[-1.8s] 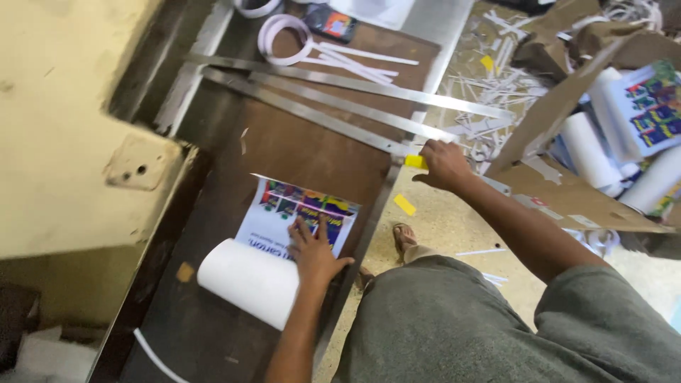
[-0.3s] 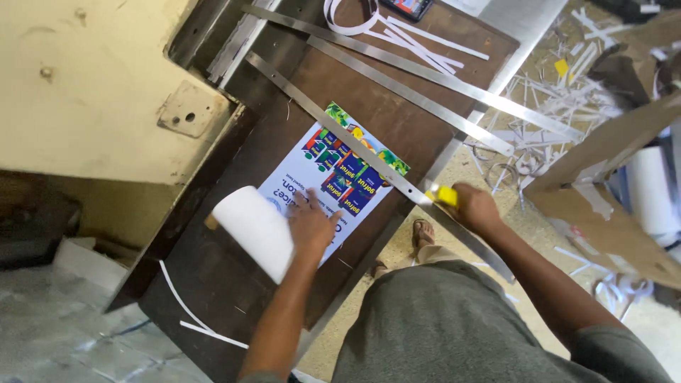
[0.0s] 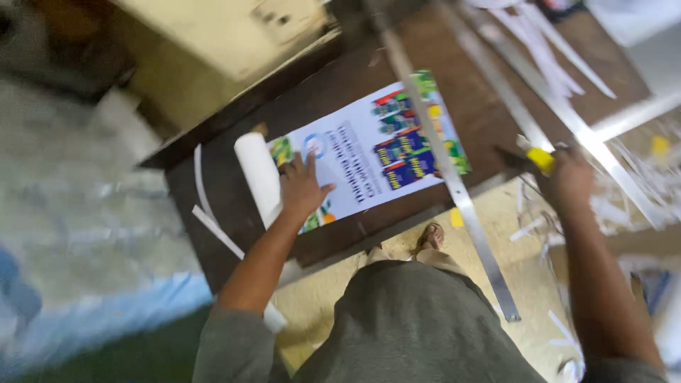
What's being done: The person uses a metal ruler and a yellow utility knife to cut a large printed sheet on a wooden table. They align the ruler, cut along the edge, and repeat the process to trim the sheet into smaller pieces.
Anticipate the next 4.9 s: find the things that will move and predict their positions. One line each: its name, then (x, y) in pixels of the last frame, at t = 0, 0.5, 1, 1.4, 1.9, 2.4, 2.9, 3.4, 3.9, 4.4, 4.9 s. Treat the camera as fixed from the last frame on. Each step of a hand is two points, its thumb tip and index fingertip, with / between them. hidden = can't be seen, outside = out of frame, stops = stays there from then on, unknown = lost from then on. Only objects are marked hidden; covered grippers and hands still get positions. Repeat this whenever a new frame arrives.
yellow utility knife: (539, 159) (524, 236) (352, 265) (344, 259) (348, 252) stops
plain steel ruler: (502, 83) (472, 113) (308, 190) (301, 188) (308, 194) stops
printed juice poster sheet: (335, 165) (321, 170) (310, 171) (304, 170) (310, 179) stops
left hand: (334, 183)/(310, 152) (300, 189)/(284, 148) (297, 182)/(276, 140) (305, 185)/(282, 143) stops
right hand: (530, 166)/(552, 153) (504, 235)/(523, 225) (341, 265)/(352, 258) (332, 259)/(341, 261) (331, 253)/(338, 261) stops

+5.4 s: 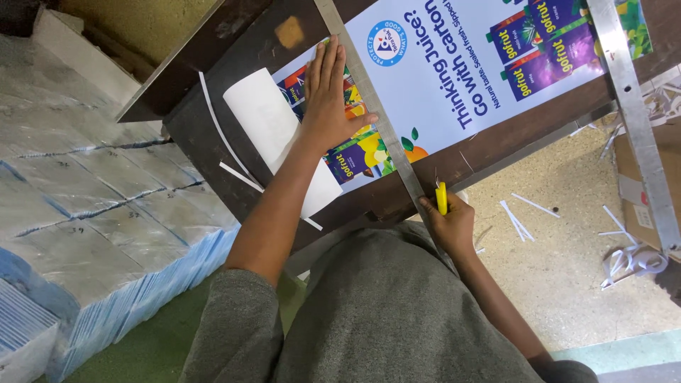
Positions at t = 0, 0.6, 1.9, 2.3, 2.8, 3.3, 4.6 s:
yellow utility knife: (442, 198) (447, 192) (354, 41) (373, 91) (418, 183) (455, 206) (439, 204)
printed juice poster sheet: (385, 104) (384, 102) (387, 87) (383, 86) (373, 97) (300, 135) (295, 129)
right hand: (421, 200)/(429, 202) (428, 198)/(442, 200) (367, 59)/(351, 28) (385, 107)/(371, 81) (425, 200)/(414, 172) (452, 223)/(454, 211) (422, 211)/(427, 204)

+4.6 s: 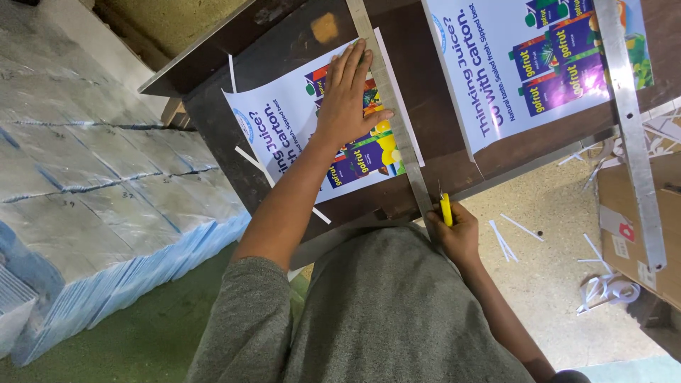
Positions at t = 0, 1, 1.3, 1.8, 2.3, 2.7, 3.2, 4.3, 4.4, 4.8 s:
yellow utility knife: (446, 210) (447, 208) (449, 209) (448, 207) (451, 192) (395, 45) (384, 42) (434, 199) (433, 199) (448, 222)
plain steel ruler: (396, 122) (398, 123) (397, 125) (396, 126) (396, 130) (393, 136) (380, 135) (383, 135) (383, 138) (379, 144)
left hand: (397, 110)/(371, 51) (401, 123)/(367, 51) (400, 123)/(367, 52) (400, 124)/(367, 51) (398, 124)/(367, 47) (401, 131)/(368, 46) (398, 129)/(368, 46) (399, 130)/(364, 44) (398, 130)/(364, 45) (290, 140)/(215, 122)
right hand: (429, 215)/(434, 209) (430, 214)/(433, 210) (430, 213)/(433, 212) (430, 214)/(433, 213) (438, 198)/(449, 189) (402, 66)/(402, 31) (392, 61)/(382, 31) (442, 216)/(433, 188) (443, 218)/(434, 189) (438, 229)/(449, 214)

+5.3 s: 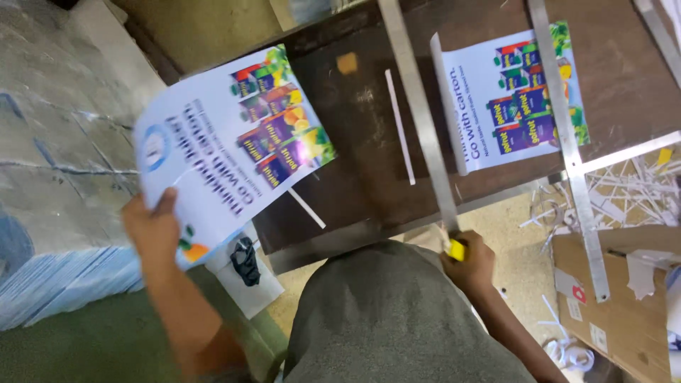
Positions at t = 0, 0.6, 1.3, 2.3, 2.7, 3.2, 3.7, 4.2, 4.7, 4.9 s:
yellow utility knife: (455, 249) (645, 204) (563, 224) (679, 268) outside outside outside outside outside outside
long steel ruler with holes: (566, 133) (566, 133) (561, 137) outside (680, 110) stops
plain steel ruler: (420, 117) (649, 82) (639, 89) stops
printed juice poster sheet: (232, 149) (453, 117) (454, 117) (527, 122) (660, 301) outside outside outside hidden hidden
cut juice poster piece: (511, 98) (511, 98) (558, 94) hidden hidden hidden hidden hidden hidden hidden
left hand: (178, 190)/(173, 189) (424, 144)/(418, 138) (433, 153)/(416, 144) (570, 162)/(560, 148) outside outside outside outside outside outside
right hand: (444, 253)/(452, 238) (633, 215)/(663, 187) (556, 230)/(582, 212) (674, 269)/outside outside outside outside outside outside (667, 178)/outside

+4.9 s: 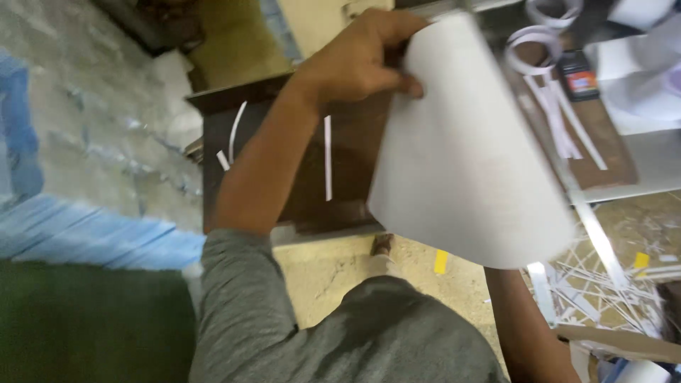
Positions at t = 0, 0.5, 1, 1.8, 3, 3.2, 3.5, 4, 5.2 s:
yellow utility knife: (551, 184) (477, 177) (420, 172) (412, 182) (525, 260) (528, 286) (535, 301) (501, 266) (527, 215)
long steel ruler with holes: (537, 277) (537, 277) (537, 277) (537, 277) (537, 277) (537, 277) (516, 161) (479, 137) (471, 164)
plain steel ruler: (513, 154) (513, 154) (513, 154) (513, 154) (517, 123) (513, 108) (533, 50) (533, 50) (540, 81)
curled juice poster sheet: (468, 154) (429, 141) (295, 145) (316, 141) (336, 139) (350, 140) (366, 141) (361, 147) (369, 148)
left hand: (428, 99)/(450, 52) (302, 49)/(313, 20) (214, 121)/(225, 100) (348, 132)/(329, 132) (437, 129)/(420, 109) (454, 146)/(442, 123) (482, 175)/(464, 141) (477, 177)/(469, 137) (403, 153)/(393, 122)
right hand: (470, 189)/(489, 175) (456, 181)/(451, 180) (395, 171)/(405, 153) (396, 183)/(403, 187) (517, 268)/(530, 268) (522, 289)/(533, 284) (529, 302)/(538, 297) (497, 270)/(506, 265) (521, 223)/(535, 219)

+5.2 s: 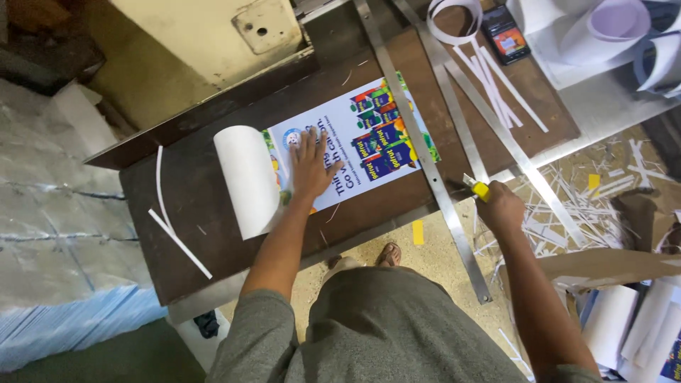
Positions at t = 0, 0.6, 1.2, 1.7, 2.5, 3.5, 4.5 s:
yellow utility knife: (480, 190) (404, 250) (311, 257) (322, 249) stops
plain steel ruler: (452, 98) (213, 119) (111, 123) (147, 126) (174, 132) (196, 139) (196, 141)
curled juice poster sheet: (309, 165) (293, 161) (276, 162) (281, 164) (282, 167) stops
left hand: (344, 163)/(324, 133) (288, 166)/(267, 136) (264, 167)/(252, 136) (281, 178)/(253, 134) stops
right hand: (476, 199)/(488, 192) (395, 248)/(406, 226) (307, 258)/(313, 241) (308, 250)/(315, 256) stops

